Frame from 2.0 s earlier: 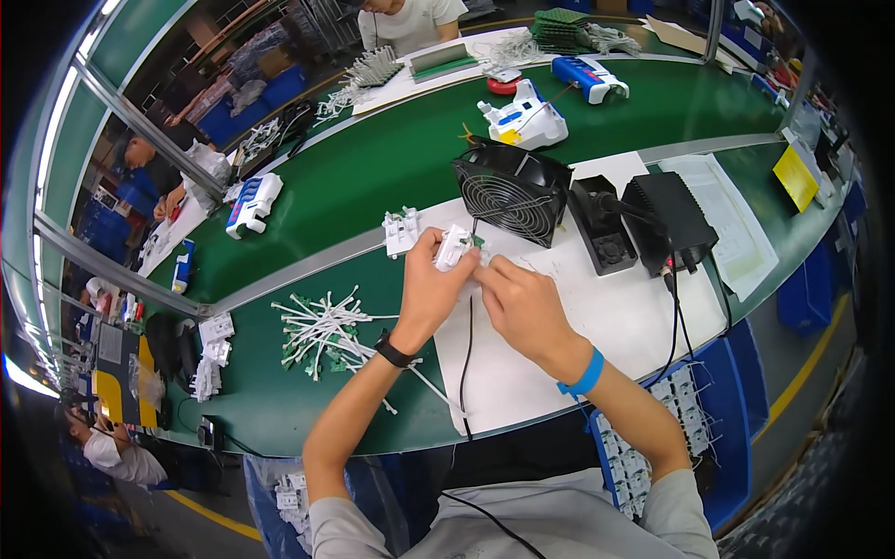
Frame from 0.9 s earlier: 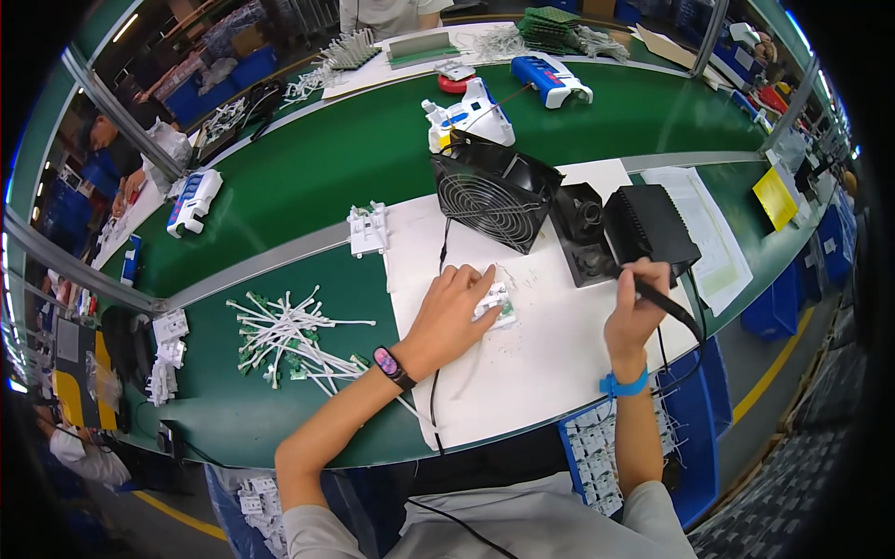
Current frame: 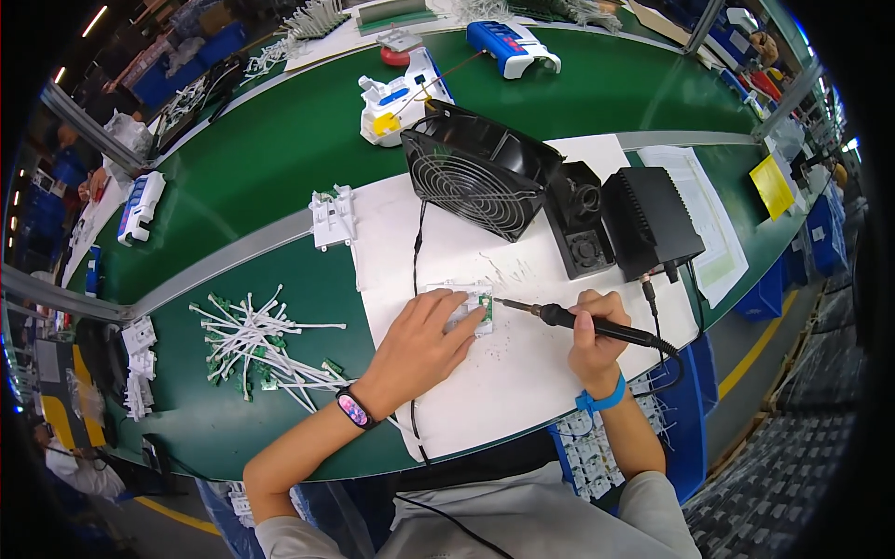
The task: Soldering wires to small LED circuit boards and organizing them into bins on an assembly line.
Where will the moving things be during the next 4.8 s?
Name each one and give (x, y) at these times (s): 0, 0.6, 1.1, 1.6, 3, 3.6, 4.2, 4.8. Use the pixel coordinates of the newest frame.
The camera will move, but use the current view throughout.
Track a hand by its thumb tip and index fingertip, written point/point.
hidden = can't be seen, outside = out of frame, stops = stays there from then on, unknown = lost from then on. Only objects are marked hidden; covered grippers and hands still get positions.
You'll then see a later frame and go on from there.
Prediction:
black soldering iron: (571, 319) (559, 325) (564, 326) (572, 329) (584, 321) (589, 314) (575, 323) (559, 320)
white plastic housing with wired green board: (467, 309) (468, 308) (469, 308) (470, 307) (473, 306) (476, 306) (492, 300) (494, 299)
right hand: (573, 309)/(577, 313) (559, 323)/(570, 321) (565, 323)/(574, 317) (580, 328)/(579, 324) (594, 317)/(591, 313) (600, 307)/(595, 308) (573, 317)/(581, 314) (550, 317)/(563, 315)

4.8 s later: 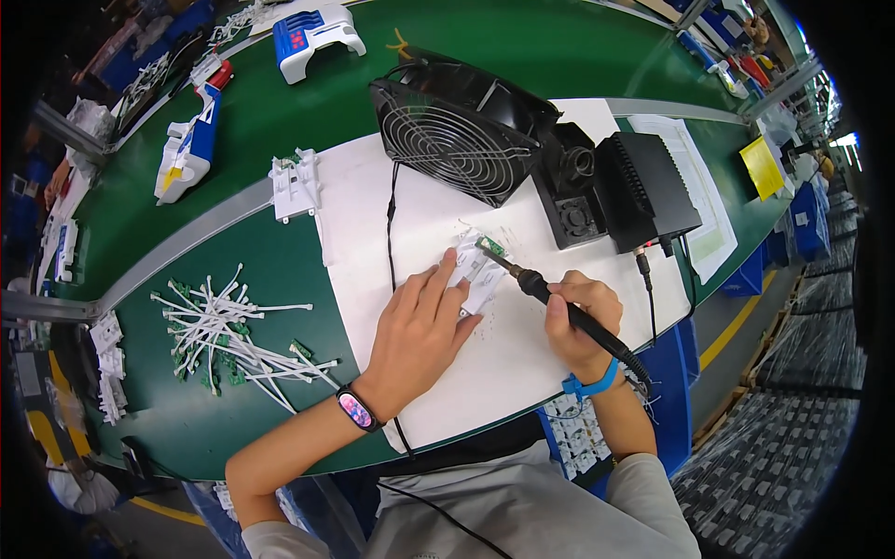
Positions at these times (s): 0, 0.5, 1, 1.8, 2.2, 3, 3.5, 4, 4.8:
black soldering iron: (554, 298) (566, 301) (570, 304) (588, 305) (646, 196) (589, 165) stops
white plastic housing with wired green board: (477, 271) (478, 272) (478, 272) (478, 270) (478, 269) (361, 225) (253, 202) stops
small green LED board with white wire: hidden hidden hidden hidden hidden hidden (296, 364) (302, 349) (295, 326)
left hand: (467, 318)/(459, 289) (468, 318)/(459, 288) (469, 318)/(460, 288) (468, 319)/(461, 287) (471, 318)/(460, 285) (370, 274)/(342, 238) (267, 228)/(244, 206) (118, 330)/(96, 334) (114, 376)/(103, 367)
right hand: (541, 293)/(555, 291) (558, 291)/(570, 290) (569, 298)/(580, 298) (603, 300)/(606, 299) (663, 188)/(656, 197) (579, 216)/(579, 216) (390, 367)/(397, 351) (317, 345)/(318, 334) (318, 318)/(328, 315)

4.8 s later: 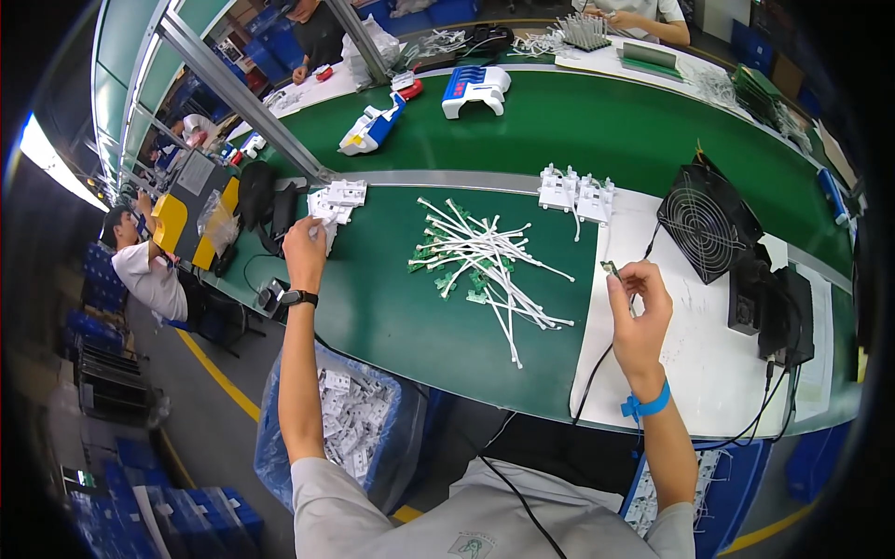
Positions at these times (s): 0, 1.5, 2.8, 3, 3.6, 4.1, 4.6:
white plastic housing: (320, 232) (538, 251) (569, 277) (569, 278) (575, 332) (643, 271) (652, 293)
small green LED board with white wire: (610, 268) (596, 276) (605, 285) (603, 291) (609, 330) (661, 265) (672, 283)
left hand: (320, 229)/(315, 216) (542, 269)/(540, 235) (584, 290)/(574, 265) (582, 293)/(572, 265) (582, 338)/(593, 300) (643, 265)/(643, 251) (664, 288)/(664, 274)
right hand: (610, 277)/(619, 278) (594, 287)/(591, 291) (606, 290)/(600, 295) (596, 296)/(589, 294) (608, 339)/(610, 337) (660, 319)/(660, 288) (738, 306)/(744, 307)

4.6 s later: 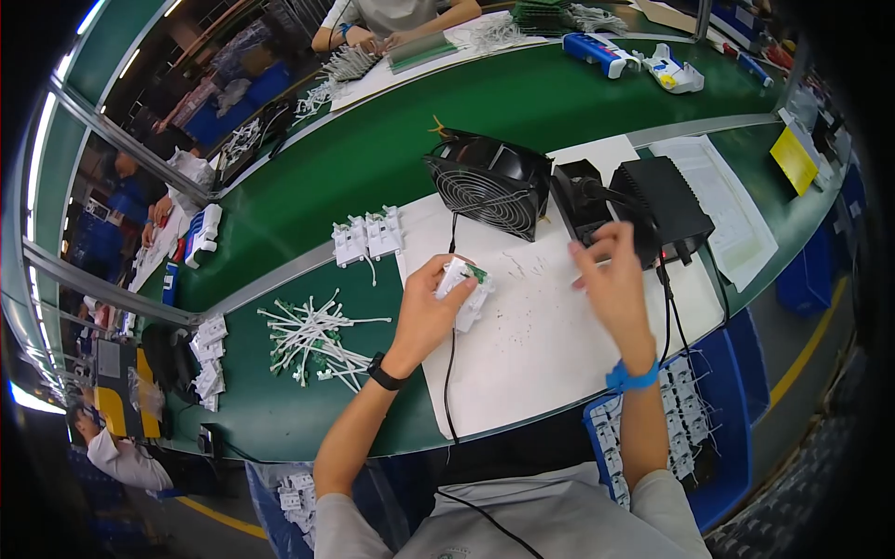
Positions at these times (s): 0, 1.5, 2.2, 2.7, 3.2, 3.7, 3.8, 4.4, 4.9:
black soldering iron: (604, 194) (639, 217) (584, 290) (590, 289) (585, 290) (587, 293) (594, 289) (581, 298) (585, 299)
white plastic housing: (464, 292) (502, 284) (493, 302) stops
small green LED board with white wire: (475, 273) (514, 275) (509, 299) stops
left hand: (475, 280)/(471, 265) (507, 281)/(502, 254) (488, 329)/(502, 302) (485, 331)/(503, 307) (487, 329)/(503, 308) (488, 330)/(505, 295) stops
right hand: (574, 244)/(587, 238) (627, 206)/(638, 206) (578, 279)/(593, 282) (585, 272)/(602, 282) (579, 272)/(596, 282) (583, 272)/(601, 283) (591, 270)/(607, 283) (574, 279)/(593, 289) (573, 281)/(594, 292)

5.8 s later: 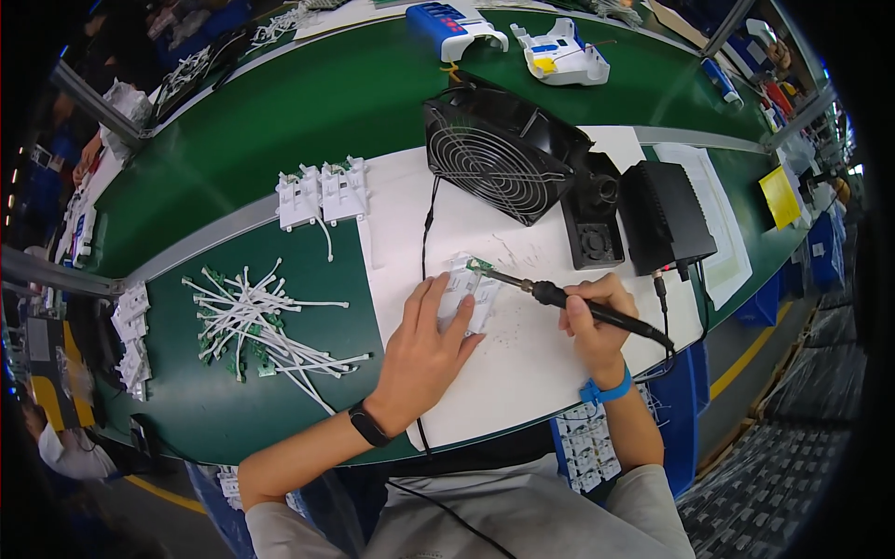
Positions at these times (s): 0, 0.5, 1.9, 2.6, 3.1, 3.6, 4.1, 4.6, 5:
black soldering iron: (565, 299) (545, 304) (559, 319) (621, 301) (633, 206) (622, 188) (612, 192) stops
white plastic housing: (468, 292) (471, 292) (473, 292) (473, 291) (474, 292) (475, 288) (272, 222) (264, 202) (256, 209)
left hand: (472, 337)/(468, 298) (473, 337)/(465, 300) (471, 337)/(469, 300) (472, 337)/(468, 300) (472, 336)/(468, 300) (474, 332)/(468, 296) (290, 261)/(262, 221) (291, 200)/(253, 168) (376, 198)/(336, 149)
right hand: (563, 294)/(569, 292) (542, 302)/(552, 300) (555, 316)/(571, 315) (639, 299)/(637, 302) (622, 191)/(626, 199) (606, 180)/(613, 180) (603, 242)/(614, 217) (573, 321)/(563, 309) (569, 325)/(558, 317)

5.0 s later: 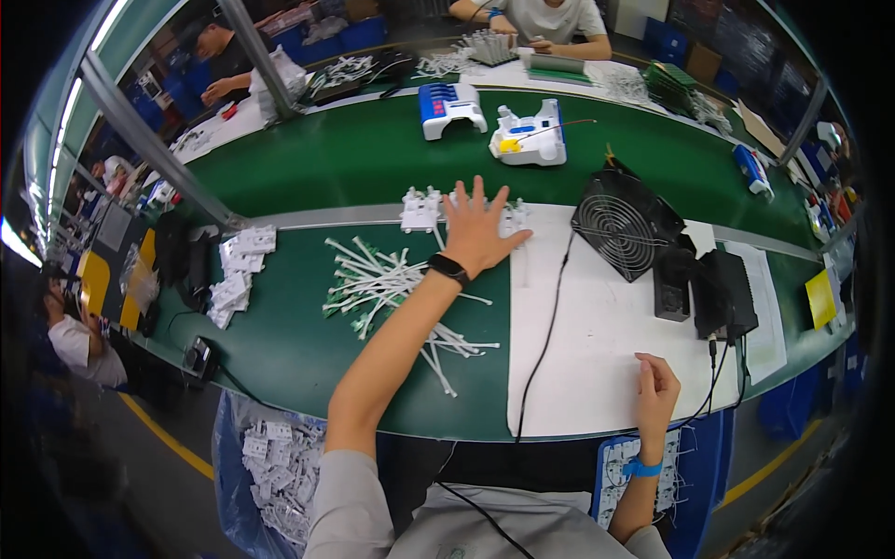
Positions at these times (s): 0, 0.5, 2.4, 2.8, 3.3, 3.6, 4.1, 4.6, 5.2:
white plastic housing: hidden (212, 318) (362, 335) (354, 326) (388, 320) (421, 331) (444, 338) (455, 354) (479, 360)
small green LED board with white wire: hidden hidden (450, 237) (428, 237) (421, 251) (434, 293) (454, 310) (463, 327) (477, 329)
left hand: (526, 233)/(503, 187) (483, 235)/(447, 183) (382, 337)/(329, 305) (377, 334)/(327, 300) (408, 335)/(354, 281) (432, 349)/(394, 284) (448, 358)/(426, 288) (457, 377)/(440, 303) (484, 374)/(466, 305)
right hand: (644, 363)/(636, 357) (623, 375)/(614, 364) (453, 228)/(452, 226) (433, 245)/(436, 238) (432, 256)/(425, 247) (445, 296)/(447, 289) (462, 313)/(465, 307) (471, 326)/(473, 320) (480, 331)/(479, 329)

